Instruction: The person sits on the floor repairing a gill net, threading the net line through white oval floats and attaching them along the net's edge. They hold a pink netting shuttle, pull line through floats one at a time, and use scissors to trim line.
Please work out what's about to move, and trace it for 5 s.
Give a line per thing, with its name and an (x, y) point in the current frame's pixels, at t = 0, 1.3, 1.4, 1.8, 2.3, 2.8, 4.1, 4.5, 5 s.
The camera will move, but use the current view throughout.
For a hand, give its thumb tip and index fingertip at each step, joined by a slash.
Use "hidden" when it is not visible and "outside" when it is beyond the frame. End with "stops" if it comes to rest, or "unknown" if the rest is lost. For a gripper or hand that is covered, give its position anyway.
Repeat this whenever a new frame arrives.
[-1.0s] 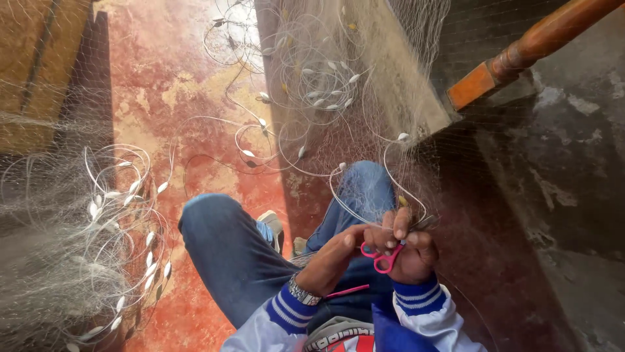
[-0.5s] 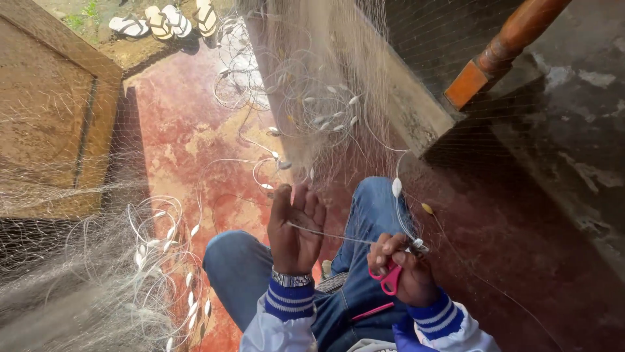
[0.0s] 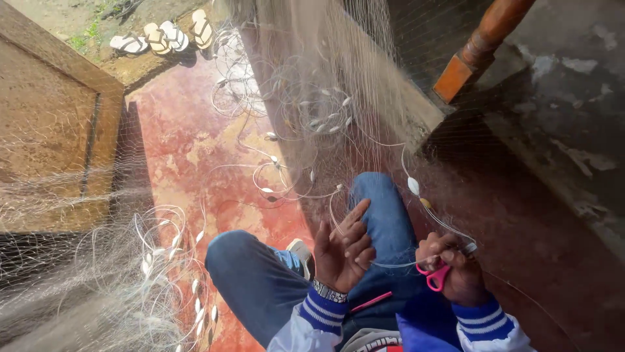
pink-handled scissors: (436, 275) (461, 324) (463, 331) (478, 330) (465, 326) (391, 309) (341, 214) (329, 217) (331, 219)
metal nail clipper: (467, 250) (500, 304) (498, 317) (530, 315) (507, 305) hidden (364, 187) (349, 188) (350, 191)
white line with oval floats: (386, 265) (417, 290) (416, 282) (421, 280) (420, 275) (329, 246) (257, 156) (235, 157) (239, 160)
translucent gill net: (337, 88) (337, 88) (383, 101) (377, 97) (358, 102) (280, 92) (275, 100) (265, 105) (265, 108)
left hand: (323, 223)/(365, 202) (389, 211)/(412, 191) (396, 187)/(408, 183) (351, 174)/(365, 175) (342, 175)/(353, 172) (219, 190)/(232, 196) (261, 146)/(283, 133) (245, 148)/(252, 146) (245, 148)/(251, 153)
right hand: (444, 258)/(436, 251) (465, 315)/(455, 318) (463, 322)/(458, 328) (495, 317)/(483, 318) (476, 306)/(472, 294) (389, 274)/(366, 248) (342, 187)/(347, 185) (328, 189)/(331, 185) (330, 190)/(332, 185)

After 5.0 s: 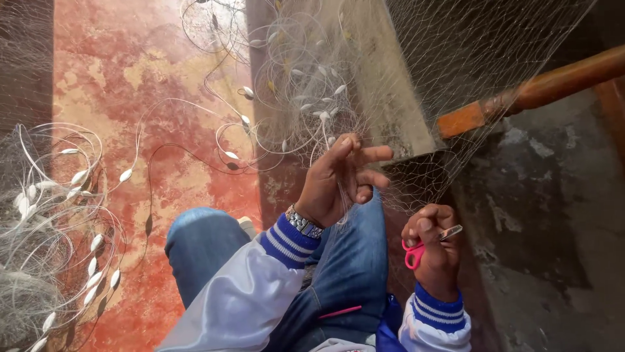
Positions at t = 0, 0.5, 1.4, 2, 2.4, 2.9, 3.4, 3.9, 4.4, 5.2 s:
pink-handled scissors: (414, 253) (409, 256) (410, 255) (407, 258) (397, 258) (426, 230) (432, 205) (425, 195) (427, 196) (434, 199)
metal nail clipper: (450, 233) (444, 234) (444, 233) (439, 233) (424, 233) (438, 208) (409, 178) (407, 172) (408, 170) (414, 169)
white line with oval floats: (330, 152) (336, 153) (340, 153) (322, 137) (316, 146) (329, 145) (328, 146) (330, 145) (333, 144) (327, 144)
translucent gill net: (391, 103) (387, 104) (383, 103) (381, 95) (374, 87) stops
left hand: (345, 140)/(352, 150) (358, 145)/(365, 141) (362, 150)/(385, 142) (358, 147)/(369, 144) (327, 130)/(337, 136) (351, 150)/(359, 156) (351, 149)/(358, 157) (358, 151)/(364, 159) (363, 152)/(371, 160) (352, 134)/(365, 134)
right hand: (422, 222)/(423, 216) (416, 226)/(417, 213) (414, 225)/(413, 206) (409, 227)/(406, 208) (396, 227)/(395, 206) (445, 215)/(436, 185) (408, 186)/(408, 177) (402, 179)/(409, 173) (408, 177)/(410, 168) (415, 172)/(412, 167)

